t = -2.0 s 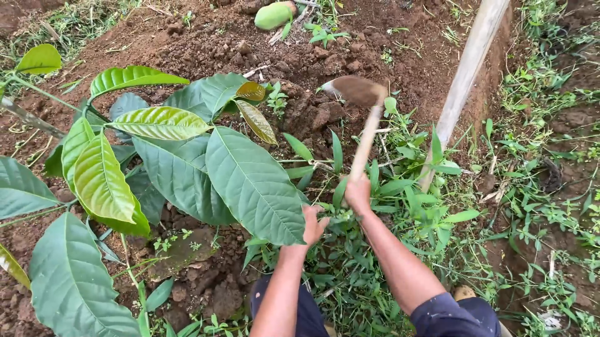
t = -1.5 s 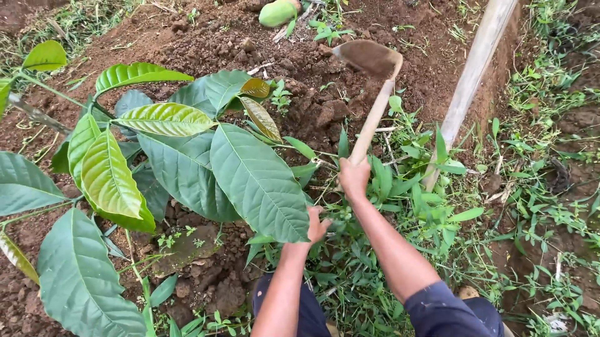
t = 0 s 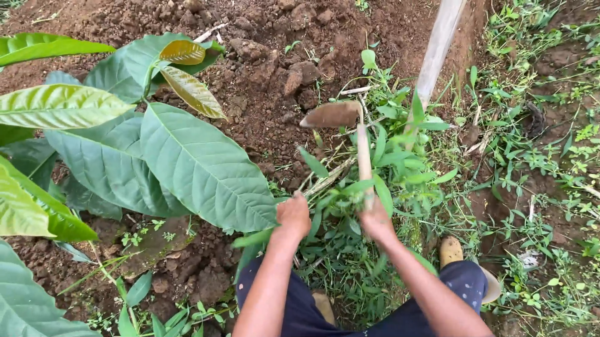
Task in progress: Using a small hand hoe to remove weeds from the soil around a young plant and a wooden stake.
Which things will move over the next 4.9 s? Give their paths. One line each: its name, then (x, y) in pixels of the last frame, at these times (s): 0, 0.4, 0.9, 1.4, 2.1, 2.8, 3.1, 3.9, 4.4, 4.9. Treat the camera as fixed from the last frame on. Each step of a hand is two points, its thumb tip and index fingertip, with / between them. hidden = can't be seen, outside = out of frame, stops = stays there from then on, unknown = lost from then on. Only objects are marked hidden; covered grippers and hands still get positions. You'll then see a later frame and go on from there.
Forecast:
small hand hoe with wooden handle: (363, 145) (382, 223) (396, 171) (398, 222) (466, 216) (446, 229) (439, 152) (416, 226) (406, 157) (402, 170)
bunch of green weeds with dry stalks: (328, 187) (337, 208) (342, 205) (366, 215) (405, 258) (387, 249) (355, 223) (382, 250) (367, 272) (364, 289)
left hand: (297, 219)/(299, 200) (298, 217)/(306, 213) (311, 237)/(315, 235) (343, 224)/(341, 220) (461, 302)/(430, 281) (446, 288)/(423, 282) (441, 295)/(412, 281) (431, 286)/(401, 277) (426, 292)/(398, 284) (416, 299)/(390, 293)
right hand: (372, 235)/(366, 233) (395, 302)/(398, 300) (385, 248)/(396, 229) (392, 286)/(401, 269) (490, 293)/(489, 279) (471, 297)/(470, 282) (435, 224)/(445, 213) (442, 288)/(441, 279) (404, 225)/(406, 219) (408, 243)/(409, 236)

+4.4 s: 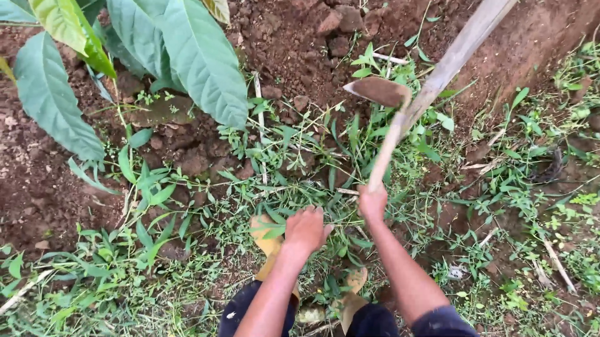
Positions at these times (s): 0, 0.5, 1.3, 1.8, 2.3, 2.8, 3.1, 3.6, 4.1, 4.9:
small hand hoe with wooden handle: (393, 134) (381, 142) (364, 135) (338, 150) (308, 177) (291, 158) (317, 94) (285, 128) (305, 157) (336, 221)
long thin pale stick: (261, 126) (261, 126) (261, 126) (261, 126) (261, 126) (261, 126) (261, 126) (261, 126) (261, 126) (351, 233)
bunch of green weeds with dry stalks: (300, 195) (290, 204) (268, 204) (251, 201) (236, 202) (228, 204) (221, 207) (223, 208) (226, 217) (268, 225)
left hand: (332, 226)/(320, 216) (322, 226)/(310, 218) (294, 232)/(285, 224) (289, 223)/(279, 216) (284, 224)/(276, 217) (275, 221)/(268, 215) (269, 223)/(262, 217) (270, 226)/(265, 218) (268, 236)/(262, 226) (284, 234)/(279, 233)
right hand: (360, 188)/(366, 185) (353, 200)/(359, 196) (336, 183)/(339, 182) (324, 208)/(328, 205) (313, 233)/(321, 228) (305, 211)/(311, 205) (285, 147)/(288, 144) (287, 182)/(289, 179) (319, 213)/(324, 203) (362, 268)/(361, 255)

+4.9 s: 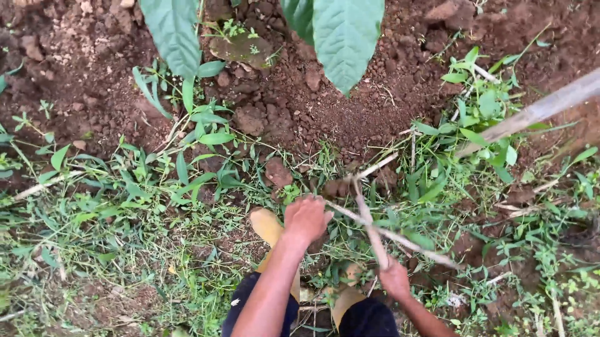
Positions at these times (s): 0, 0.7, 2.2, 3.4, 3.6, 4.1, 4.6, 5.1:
small hand hoe with wooden handle: (367, 217) (387, 146) (368, 167) (411, 195) (397, 194) (406, 196) (399, 206) (361, 216)
long thin pale stick: (389, 234) (380, 96) (370, 79) stops
bunch of green weeds with dry stalks: (314, 185) (314, 185) (314, 185) (314, 185) (314, 185) (314, 185) (314, 185) (329, 223)
left hand: (332, 213)/(324, 211) (344, 233)/(330, 224) (347, 232)/(336, 225) (344, 233)/(333, 221) (342, 232)/(332, 224) (340, 230)/(329, 224) (344, 231)/(334, 225) (334, 237)/(325, 233)
right hand: (379, 270)/(380, 257) (362, 208)/(368, 199) (368, 221)/(372, 211) (380, 245)/(390, 243) (381, 250)/(382, 251) (375, 246)/(373, 241) (379, 255)/(382, 255) (368, 271)/(370, 259)

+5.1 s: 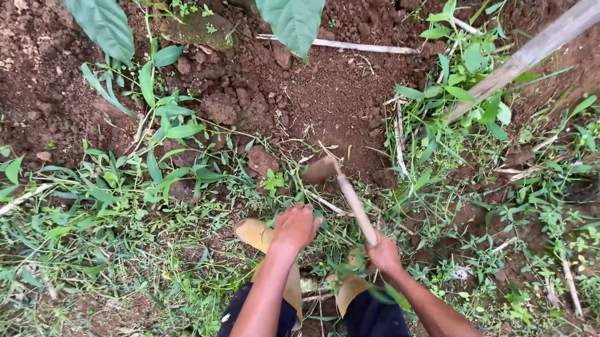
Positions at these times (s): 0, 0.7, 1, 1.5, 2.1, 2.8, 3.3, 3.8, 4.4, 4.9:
small hand hoe with wooden handle: (350, 195) (344, 186) (327, 153) (342, 121) (300, 145) (353, 177) (353, 216) (318, 180) (290, 152) (335, 203)
bunch of green weeds with dry stalks: (307, 204) (292, 209) (291, 210) (285, 211) (284, 208) (301, 219) (314, 229) (314, 232) (311, 236) (322, 230)
left hand: (318, 219)/(310, 216) (318, 228)/(311, 224) (311, 235)/(311, 226) (298, 238)/(308, 225) (304, 229)/(302, 223) (309, 228)/(305, 223) (314, 228)/(310, 224) (319, 232)/(316, 232) (308, 233)/(307, 229) (309, 231)/(313, 227)
right hand: (363, 251)/(365, 238) (357, 240)/(359, 229) (336, 207)/(342, 202) (323, 181)/(327, 178) (313, 198)/(318, 189) (346, 237)/(355, 227) (369, 270)/(373, 254) (332, 227)/(333, 220) (307, 207)/(311, 195) (360, 257)/(362, 244)

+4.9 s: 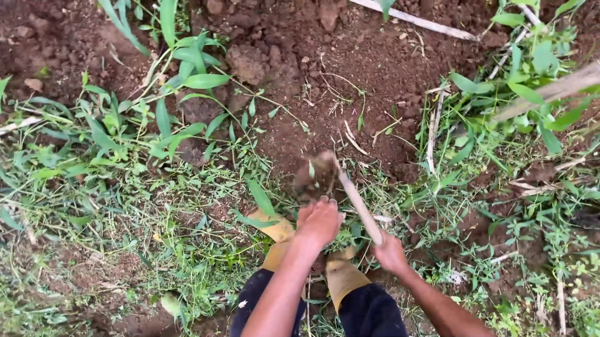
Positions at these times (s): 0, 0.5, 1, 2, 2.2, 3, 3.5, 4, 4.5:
small hand hoe with wooden handle: (350, 190) (378, 210) (439, 181) (412, 217) (408, 208) (455, 295) outside outside outside
bunch of green weeds with dry stalks: (336, 217) (341, 218) (347, 217) (351, 215) (351, 214) (372, 227) stops
left hand: (328, 218)/(331, 213) (344, 218)/(342, 215) (358, 223)/(349, 218) (354, 228)/(360, 222) (362, 227)/(358, 225) (390, 275)/(388, 272) outside/(335, 325) outside/(310, 336) (328, 336)/(321, 325)
right hand: (368, 250)/(371, 237) (389, 262)/(388, 249) (382, 225)/(387, 227) (366, 254)/(367, 256) (363, 250)/(364, 247) outside outside outside outside

